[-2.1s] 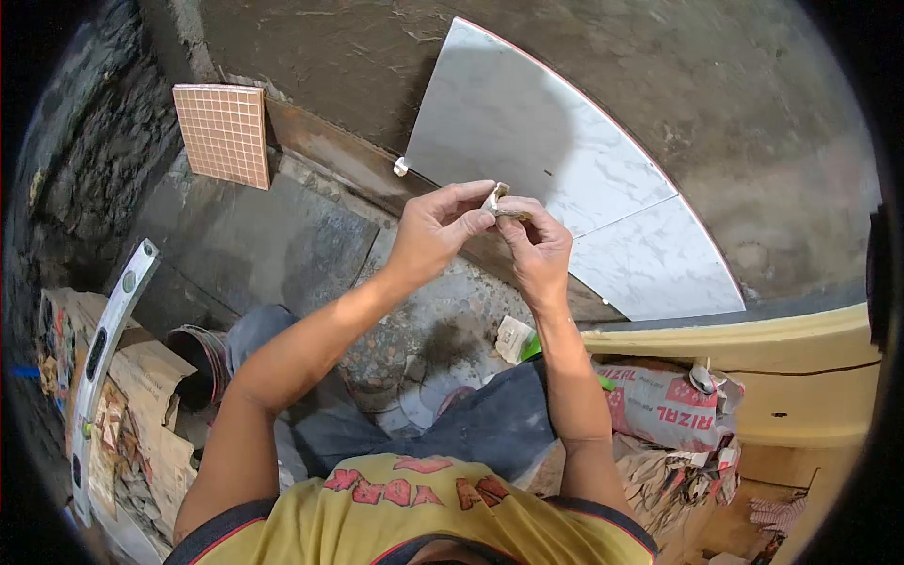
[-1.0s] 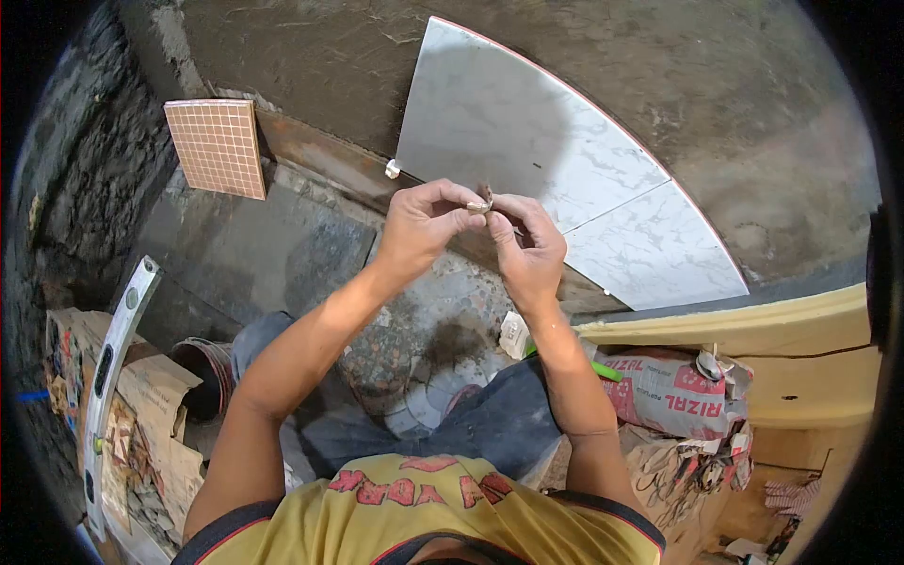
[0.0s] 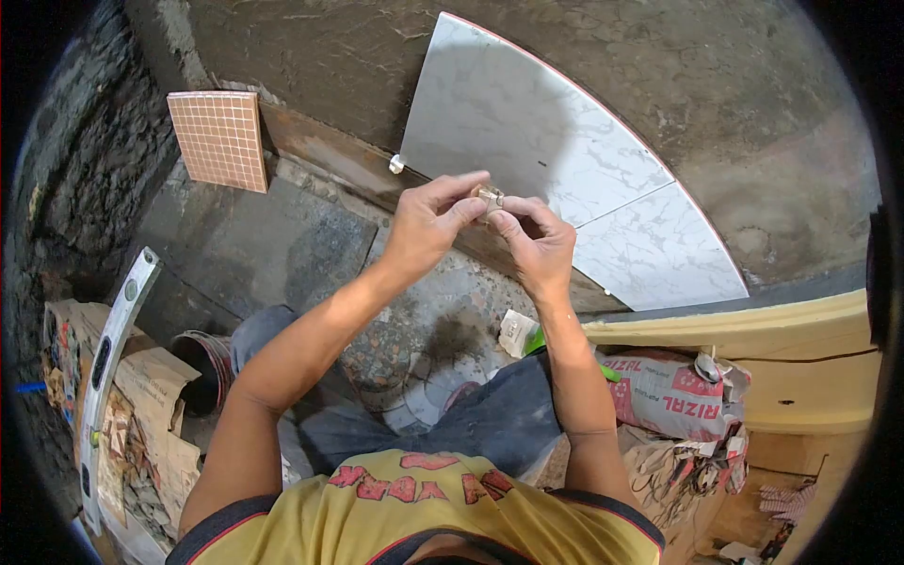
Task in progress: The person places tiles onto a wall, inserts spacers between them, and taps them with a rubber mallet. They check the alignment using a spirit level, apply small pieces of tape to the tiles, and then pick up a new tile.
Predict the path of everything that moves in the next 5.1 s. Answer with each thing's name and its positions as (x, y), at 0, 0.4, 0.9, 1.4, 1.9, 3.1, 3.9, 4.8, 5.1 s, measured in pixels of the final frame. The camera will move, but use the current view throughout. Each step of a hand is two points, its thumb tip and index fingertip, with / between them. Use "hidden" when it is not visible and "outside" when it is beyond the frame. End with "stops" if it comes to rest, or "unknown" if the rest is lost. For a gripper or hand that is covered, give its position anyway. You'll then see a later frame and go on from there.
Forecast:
left hand: (480, 201)/(484, 185) (483, 205)/(482, 200) (484, 203)/(486, 198) (487, 212)/(490, 207) (483, 213)/(489, 202) (487, 203)/(487, 199) (492, 207)/(498, 201) (491, 204)/(494, 198) (489, 206)/(490, 195)

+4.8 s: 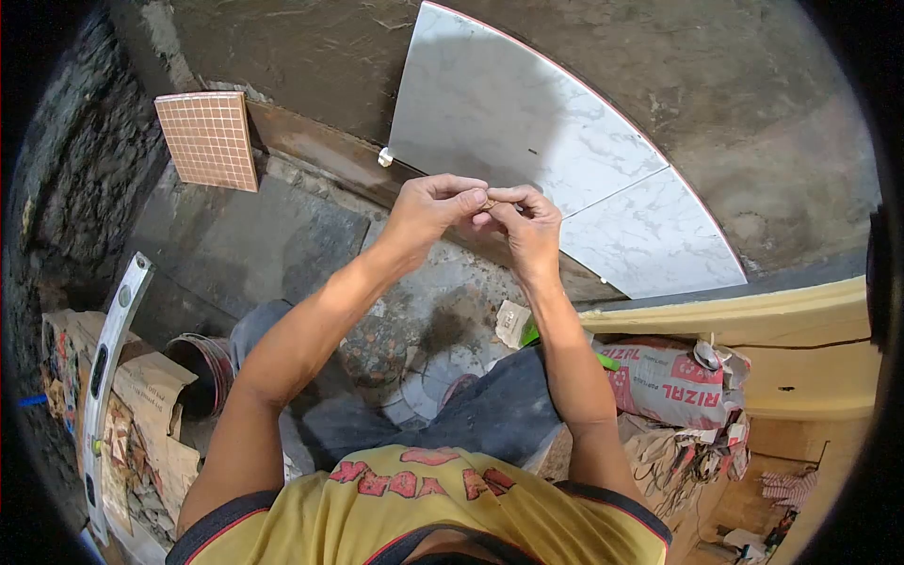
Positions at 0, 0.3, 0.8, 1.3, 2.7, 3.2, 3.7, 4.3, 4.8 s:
small folded cardboard spacer: (487, 203) (488, 197) (488, 197) (493, 202) (477, 203) (474, 212) (463, 221) (467, 209) (471, 210)
left hand: (480, 194)/(484, 188) (479, 196)/(480, 185) (478, 198)/(482, 193) (483, 208)/(485, 203) (471, 199)/(473, 204) (469, 206)/(470, 213) (466, 210)/(465, 219) (465, 202)/(460, 207) (468, 216)/(465, 221)
right hand: (494, 201)/(490, 195) (488, 199)/(484, 188) (490, 201)/(490, 196) (496, 203)/(499, 200) (484, 198)/(481, 197) (482, 212)/(477, 206) (481, 207)/(483, 209) (482, 208)/(484, 205) (486, 207)/(480, 211)

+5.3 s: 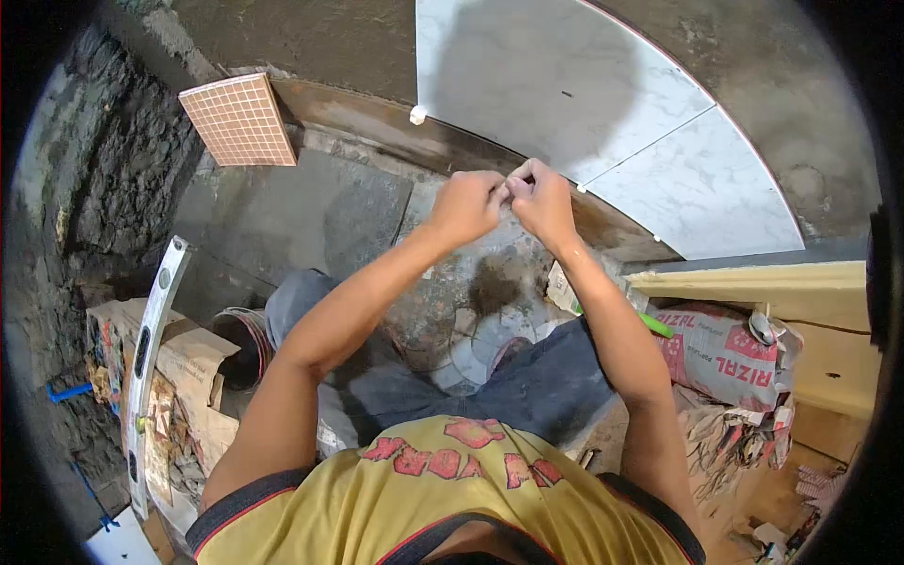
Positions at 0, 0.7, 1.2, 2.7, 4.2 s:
small folded cardboard spacer: (506, 185) (429, 131) (431, 121) (426, 124) hidden
tile with terracotta grid-patterned back: (240, 121) (240, 121) (240, 121) (240, 121) (225, 136)
left hand: (501, 189)/(501, 187) (427, 131)/(428, 132) (432, 120)/(430, 123) (446, 150)/(448, 155) (50, 283)/(53, 263)
right hand: (513, 180)/(514, 181) (523, 188)/(522, 184) (521, 197)/(521, 192) (500, 226)/(510, 223) (227, 114)/(229, 109)

